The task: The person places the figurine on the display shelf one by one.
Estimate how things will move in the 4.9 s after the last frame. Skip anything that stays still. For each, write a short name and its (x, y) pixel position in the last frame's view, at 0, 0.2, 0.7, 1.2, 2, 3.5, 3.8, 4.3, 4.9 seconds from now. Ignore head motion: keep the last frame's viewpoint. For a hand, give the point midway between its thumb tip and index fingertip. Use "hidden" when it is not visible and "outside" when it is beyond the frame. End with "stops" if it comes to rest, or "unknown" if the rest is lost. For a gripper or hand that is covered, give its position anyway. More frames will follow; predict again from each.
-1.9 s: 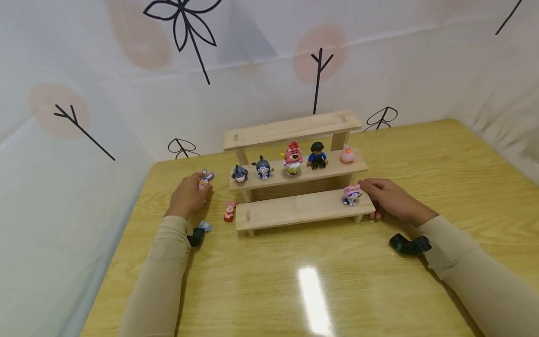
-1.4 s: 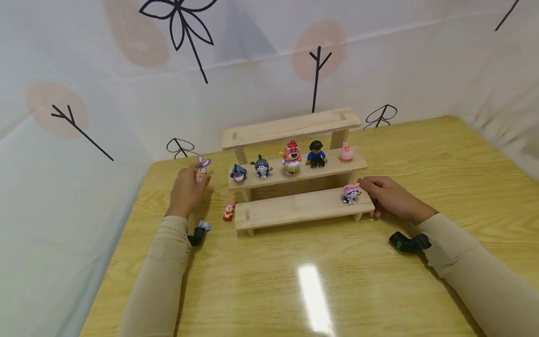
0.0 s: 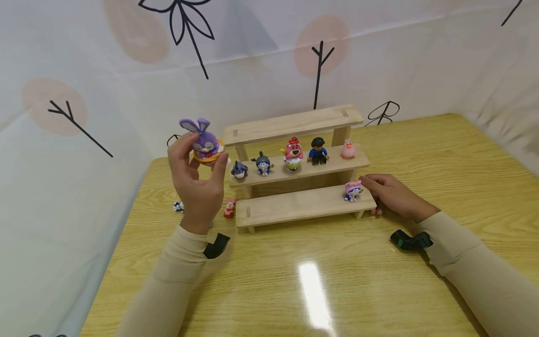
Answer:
purple rabbit figurine in a bowl: (205, 145) (215, 148) (255, 151) (294, 173) (293, 177) (293, 183) (297, 189) (298, 191) (301, 194)
left hand: (218, 144) (225, 147) (266, 147) (307, 171) (309, 175) (307, 179) (311, 185) (312, 186) (316, 192)

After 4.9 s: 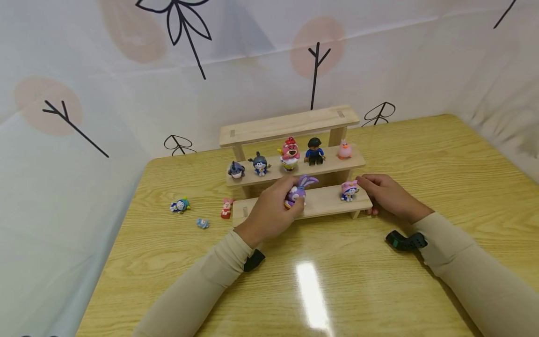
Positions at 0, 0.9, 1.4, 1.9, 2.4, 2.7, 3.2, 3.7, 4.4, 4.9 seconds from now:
purple rabbit figurine in a bowl: (297, 194) (298, 193) (296, 192) (296, 193) (304, 193) (314, 192) (323, 189) stops
left hand: (313, 192) (314, 192) (312, 188) (312, 189) (321, 190) (331, 189) (339, 186) (341, 186) (339, 185) (294, 190)

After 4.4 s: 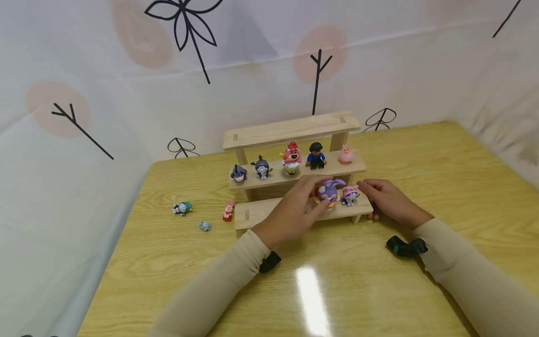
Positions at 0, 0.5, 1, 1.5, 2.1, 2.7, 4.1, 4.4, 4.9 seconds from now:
left hand: (340, 189) (295, 193) (274, 200) (264, 203) (260, 202) (263, 205) (253, 210) (241, 203) (240, 210)

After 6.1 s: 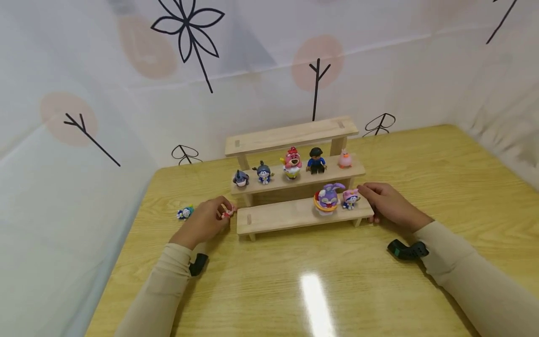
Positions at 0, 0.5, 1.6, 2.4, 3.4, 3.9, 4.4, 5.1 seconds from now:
small pink Piglet figurine: (227, 213) (216, 190) (234, 190) (241, 194) (268, 198) (286, 199) (291, 200) (294, 208)
left hand: (238, 215) (226, 193) (242, 192) (248, 197) (276, 200) (297, 200) (303, 203) (305, 210)

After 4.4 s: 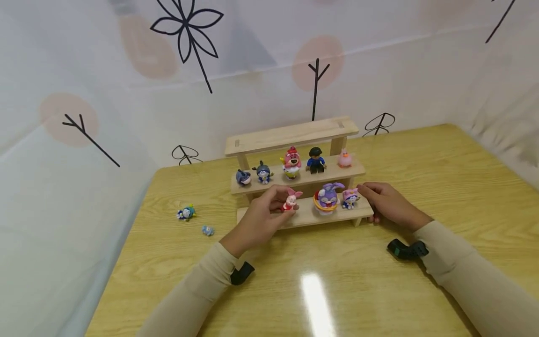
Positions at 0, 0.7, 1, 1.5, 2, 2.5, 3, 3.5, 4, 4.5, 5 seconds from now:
blue and white figurine with green hat: (186, 213) (186, 213) (186, 213) (186, 213) (186, 213) (186, 213) (186, 213) (186, 213) (192, 209) (202, 206) (211, 206)
left hand: (303, 203) (305, 210) (305, 209) (305, 207) (275, 202) (234, 183) (214, 198) (207, 206) (203, 211) (212, 208) (222, 208)

